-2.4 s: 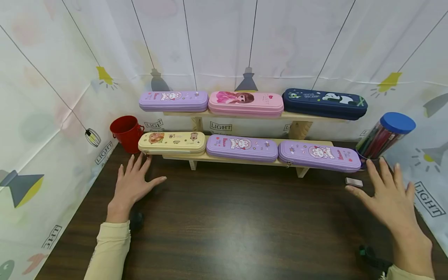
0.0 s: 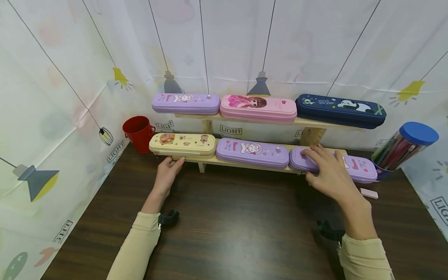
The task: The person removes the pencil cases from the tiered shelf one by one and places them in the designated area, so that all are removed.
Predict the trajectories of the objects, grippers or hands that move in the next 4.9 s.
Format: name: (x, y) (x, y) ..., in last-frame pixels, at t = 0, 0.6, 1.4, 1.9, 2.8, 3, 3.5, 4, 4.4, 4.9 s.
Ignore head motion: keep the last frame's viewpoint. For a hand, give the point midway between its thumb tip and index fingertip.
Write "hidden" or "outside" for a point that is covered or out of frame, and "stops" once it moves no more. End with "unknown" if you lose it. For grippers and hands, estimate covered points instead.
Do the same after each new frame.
purple bunny pencil case: (333, 164) (339, 178) (373, 208) (406, 215) (442, 241) (442, 245) (444, 251) (438, 247) stops
right hand: (309, 163) (312, 169) (343, 187) (374, 188) (411, 201) (412, 203) (413, 208) (402, 193) (362, 177) (319, 160)

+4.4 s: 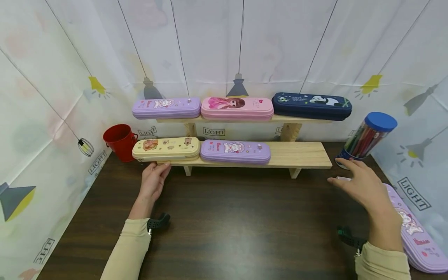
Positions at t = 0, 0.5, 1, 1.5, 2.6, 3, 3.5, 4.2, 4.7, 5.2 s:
purple bunny pencil case: (235, 151) (235, 151) (235, 151) (235, 151) (240, 158) (249, 163) (264, 170) (285, 185) (312, 196) (336, 205)
right hand: (336, 166) (297, 154) (257, 152) (226, 153) (224, 158) (231, 162) (246, 166) (265, 179) (290, 184) (317, 184)

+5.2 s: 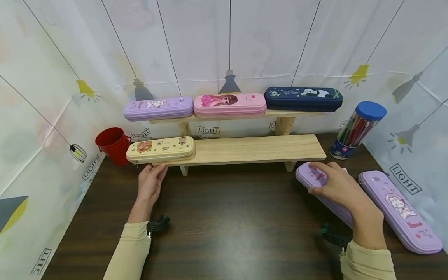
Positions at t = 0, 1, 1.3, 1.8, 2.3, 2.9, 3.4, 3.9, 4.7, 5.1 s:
purple bunny pencil case: (331, 196) (367, 211) stops
right hand: (313, 176) (351, 186) (353, 185) (343, 177) (305, 161) (251, 164) (219, 160) (185, 157) (159, 152) (154, 153)

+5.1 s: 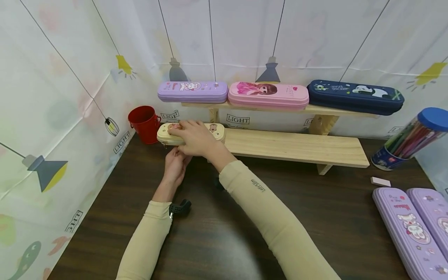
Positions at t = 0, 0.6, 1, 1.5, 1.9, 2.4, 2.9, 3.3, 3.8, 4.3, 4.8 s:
cream cartoon pencil case: (190, 134) (202, 136) (209, 138) (221, 145) (234, 151) (254, 160) (284, 172) (309, 187) (338, 208) (359, 220) (373, 224)
right hand: (183, 139) (195, 136) (202, 137) (213, 142) (224, 146) (244, 157) (274, 166) (299, 173) (321, 186) (341, 194) (359, 196)

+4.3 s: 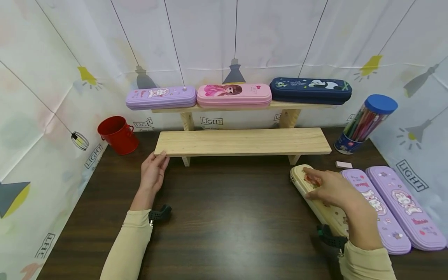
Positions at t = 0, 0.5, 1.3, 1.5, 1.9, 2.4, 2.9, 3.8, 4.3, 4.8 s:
cream cartoon pencil case: (325, 202) (337, 204) (343, 206) stops
navy panda pencil case: (311, 89) (311, 89) (311, 89) (311, 89) (311, 89) (311, 89) (311, 90) (316, 100) (312, 115) (304, 140)
right hand: (309, 181) (324, 181) (330, 170) (323, 159) (309, 137) (300, 113) (294, 92) (299, 94) (302, 102) (294, 124)

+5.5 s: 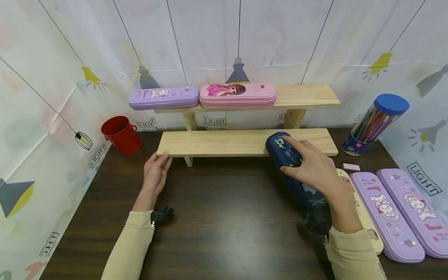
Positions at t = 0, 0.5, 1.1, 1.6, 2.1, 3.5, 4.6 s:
navy panda pencil case: (296, 170) (288, 182) (289, 199) (306, 204) (318, 208) (308, 213) (308, 213)
right hand: (287, 150) (277, 163) (277, 181) (292, 184) (308, 187) (262, 160) (222, 101)

